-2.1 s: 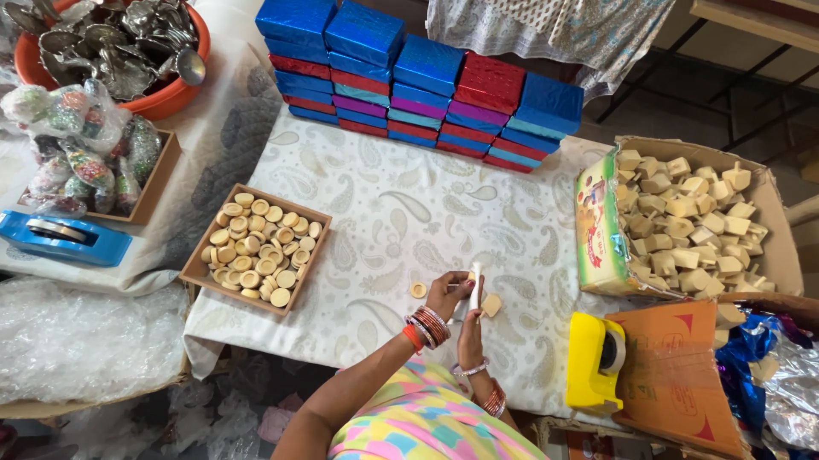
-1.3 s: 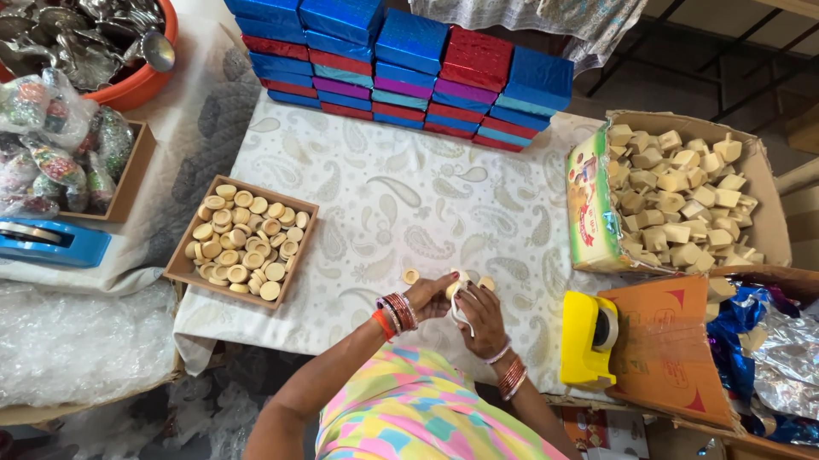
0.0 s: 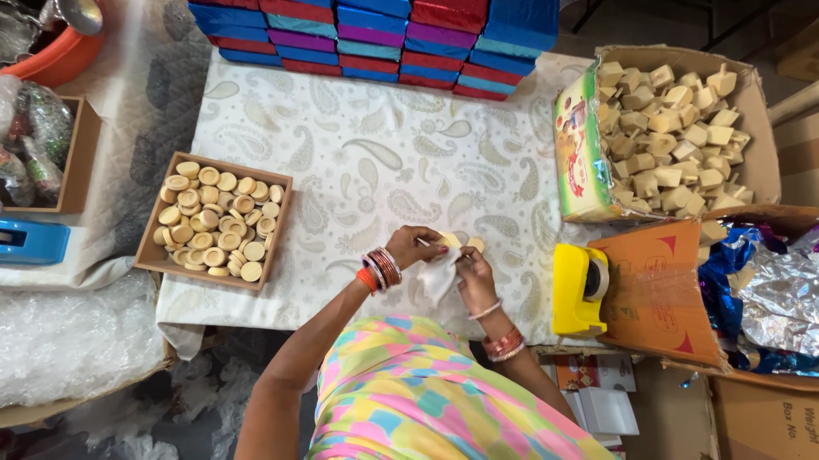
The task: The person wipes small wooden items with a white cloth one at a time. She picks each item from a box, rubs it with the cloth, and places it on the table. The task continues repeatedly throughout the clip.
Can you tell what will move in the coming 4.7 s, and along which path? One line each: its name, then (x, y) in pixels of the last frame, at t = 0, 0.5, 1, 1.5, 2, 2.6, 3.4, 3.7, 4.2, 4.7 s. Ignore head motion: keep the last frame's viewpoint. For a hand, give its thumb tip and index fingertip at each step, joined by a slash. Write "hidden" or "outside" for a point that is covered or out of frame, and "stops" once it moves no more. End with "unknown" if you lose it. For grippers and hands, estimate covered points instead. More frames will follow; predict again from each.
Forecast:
white cloth: (439, 273) (432, 276) (415, 279) (415, 269) (419, 227) (433, 227) (441, 212) (439, 219) stops
small round wooden disc: (410, 231) (389, 227) (374, 220) stops
small round wooden disc: (398, 242) (398, 242) (394, 247) (391, 252) hidden hidden hidden (440, 245) (443, 251) hidden
left hand: (443, 247)/(439, 241) (381, 227)/(380, 219) (402, 252)/(404, 236) (392, 239)/(385, 238) (427, 235)/(432, 231) (431, 243)/(429, 238) (431, 243)/(435, 239) (442, 245)/(446, 237) (444, 249)/(447, 240) (440, 248)/(440, 239)
right hand: (457, 261)/(457, 251) (469, 276)/(472, 268) (432, 269)/(419, 248) (424, 272)/(429, 263) (431, 240)/(431, 226) (439, 235)/(441, 221) (446, 233)/(441, 213) (457, 223)/(435, 221) (463, 219)/(441, 216) (464, 219)/(451, 209)

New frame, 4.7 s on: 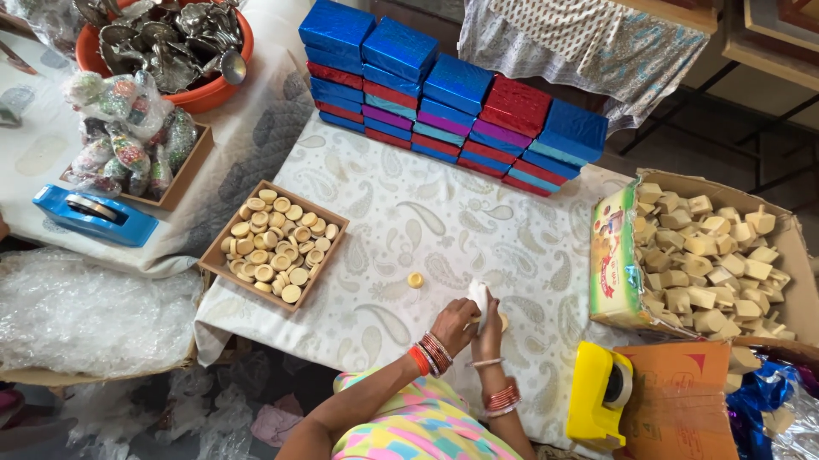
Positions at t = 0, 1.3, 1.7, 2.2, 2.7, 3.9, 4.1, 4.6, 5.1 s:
white cloth: (479, 298) (483, 305) (485, 302) (485, 299) (484, 299) (485, 322) (488, 323) (488, 328) (471, 338)
right hand: (498, 299)/(486, 287) (499, 305)/(480, 292) (503, 302)/(488, 287) (498, 304)/(492, 291) (488, 308)/(487, 287) (472, 326)/(480, 314) (474, 325)/(481, 319) (475, 333)/(484, 322) (473, 349)/(470, 328)

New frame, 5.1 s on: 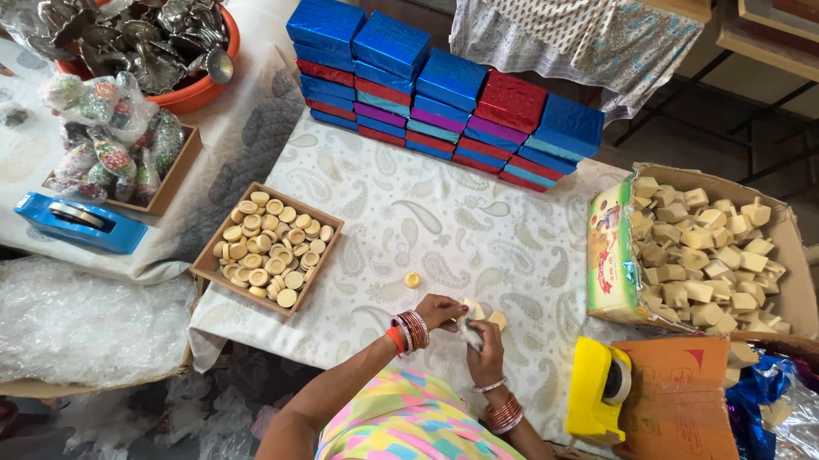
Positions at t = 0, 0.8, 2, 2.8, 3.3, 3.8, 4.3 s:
white cloth: (470, 332) (474, 317) (493, 328) (500, 320) (472, 340) (493, 334) (470, 324)
small round wooden disc: (466, 306) (455, 317) (471, 321) (458, 325) (466, 324) hidden hidden
left hand: (464, 306)/(465, 313) (462, 303)/(454, 320) (469, 332)/(479, 314) (468, 310)/(466, 320) (470, 303)/(467, 328) (475, 326)/(472, 316) (467, 320)/(470, 301)
right hand: (472, 343)/(468, 322) (492, 336)/(481, 319) (487, 328)/(487, 318) (496, 329)/(499, 317) (483, 353)/(475, 328) (483, 338)/(486, 329) (470, 329)/(477, 306)

